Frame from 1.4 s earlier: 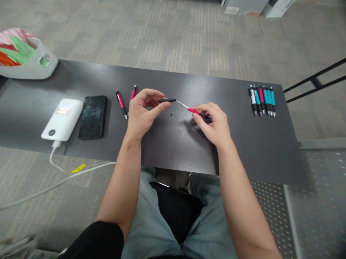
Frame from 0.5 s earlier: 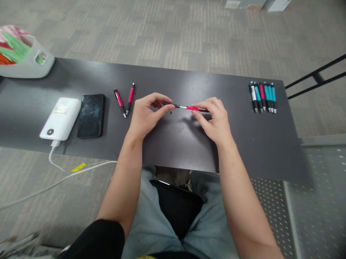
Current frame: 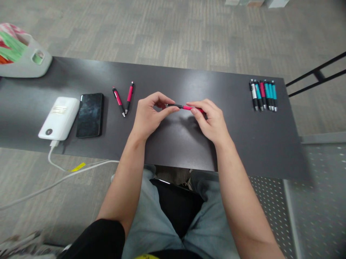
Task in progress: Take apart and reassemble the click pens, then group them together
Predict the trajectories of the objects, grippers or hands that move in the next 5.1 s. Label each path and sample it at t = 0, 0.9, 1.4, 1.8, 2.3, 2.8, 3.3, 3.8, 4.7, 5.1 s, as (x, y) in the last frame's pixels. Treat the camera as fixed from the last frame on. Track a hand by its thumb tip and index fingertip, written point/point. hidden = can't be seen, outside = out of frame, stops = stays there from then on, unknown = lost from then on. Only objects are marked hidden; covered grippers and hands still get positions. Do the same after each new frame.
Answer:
red click pen (barrel with refill): (187, 107) (187, 112) (187, 112) (187, 114) (189, 113) (189, 113) (189, 112) (188, 113) (197, 104) (195, 107)
black pen grip section: (176, 106) (178, 110) (178, 111) (179, 112) (180, 112) (182, 111) (182, 110) (181, 111) (189, 99) (185, 104)
left hand: (178, 109)/(173, 105) (182, 113)/(175, 108) (182, 114)/(175, 110) (184, 116)/(176, 112) (185, 115)/(178, 109) (181, 112)/(178, 108) (181, 112)/(178, 109) (181, 113)/(177, 110) (176, 112)/(174, 109) (175, 100)/(170, 98)
right hand: (190, 113)/(186, 107) (186, 117)/(186, 117) (185, 120)/(187, 114) (185, 121)/(187, 117) (184, 122)/(187, 115) (187, 117)/(187, 116) (186, 118)/(188, 115) (186, 117)/(186, 117) (194, 110)/(195, 106) (188, 114)/(192, 108)

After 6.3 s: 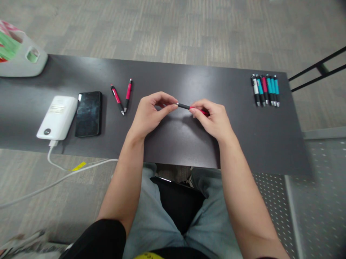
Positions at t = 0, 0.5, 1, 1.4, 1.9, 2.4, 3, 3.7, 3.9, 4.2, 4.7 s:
red click pen (barrel with refill): (192, 108) (193, 109) (193, 109) (192, 110) (192, 109) (192, 110) (195, 100) (198, 97) (194, 104) (232, 86) (268, 85)
black pen grip section: (184, 106) (184, 108) (185, 107) (184, 108) (183, 108) (185, 109) (184, 102) (184, 100) (182, 101) (226, 75) (261, 76)
small metal pen tip: (177, 104) (178, 106) (176, 103) hidden hidden hidden hidden hidden hidden (222, 68) hidden
left hand: (180, 106)/(177, 103) (181, 108)/(177, 105) (183, 106)/(177, 102) (180, 105)/(178, 108) (181, 102)/(176, 111) (182, 105)/(179, 110) (178, 104)/(178, 106) (180, 105)/(180, 104) (178, 103)/(178, 98) (176, 109)/(173, 87) (176, 108)/(175, 100)
right hand: (188, 113)/(190, 112) (187, 115)/(190, 113) (186, 115)/(190, 111) (188, 115)/(189, 114) (188, 113)/(189, 112) (187, 114)/(188, 115) (203, 99)/(208, 95) (207, 96)/(216, 90) (199, 110)/(201, 104) (233, 100)/(237, 96) (272, 87)/(277, 88)

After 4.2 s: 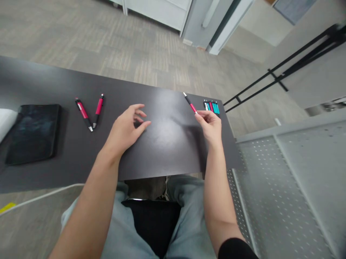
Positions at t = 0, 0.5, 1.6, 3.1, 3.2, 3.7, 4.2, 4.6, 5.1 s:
red click pen (barrel with refill): (192, 107) (213, 108) (204, 111) stops
black pen grip section: (188, 99) (208, 102) (206, 117) stops
red click pen with black grip: (84, 114) (84, 114) (84, 114) (84, 114) (88, 113) (106, 107) (157, 142) (161, 139) (161, 134)
left hand: (151, 124)/(148, 106) (152, 123)/(150, 116) (153, 120)/(152, 116) (124, 111)/(123, 110) (106, 107)/(102, 104) (104, 112)/(99, 115) (155, 143)/(152, 141) (156, 141)/(151, 137) (151, 136)/(152, 133)
right hand: (194, 117)/(196, 114) (215, 110)/(218, 110) (201, 105)/(203, 102) (184, 121)/(187, 125) (179, 125)/(182, 129) (179, 124)/(180, 124) (171, 133)/(169, 134) (163, 143)/(162, 140) (169, 136)/(169, 131)

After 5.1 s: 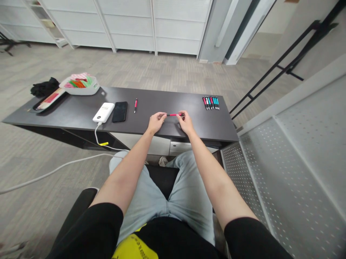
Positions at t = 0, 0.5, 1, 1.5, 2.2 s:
red click pen with black grip: (172, 115) (171, 117) (176, 121) stops
left hand: (167, 115)/(167, 115) (164, 114)/(164, 118) (169, 118)/(167, 125) stops
right hand: (177, 115)/(177, 114) (173, 117)/(172, 121) (178, 120)/(179, 125) stops

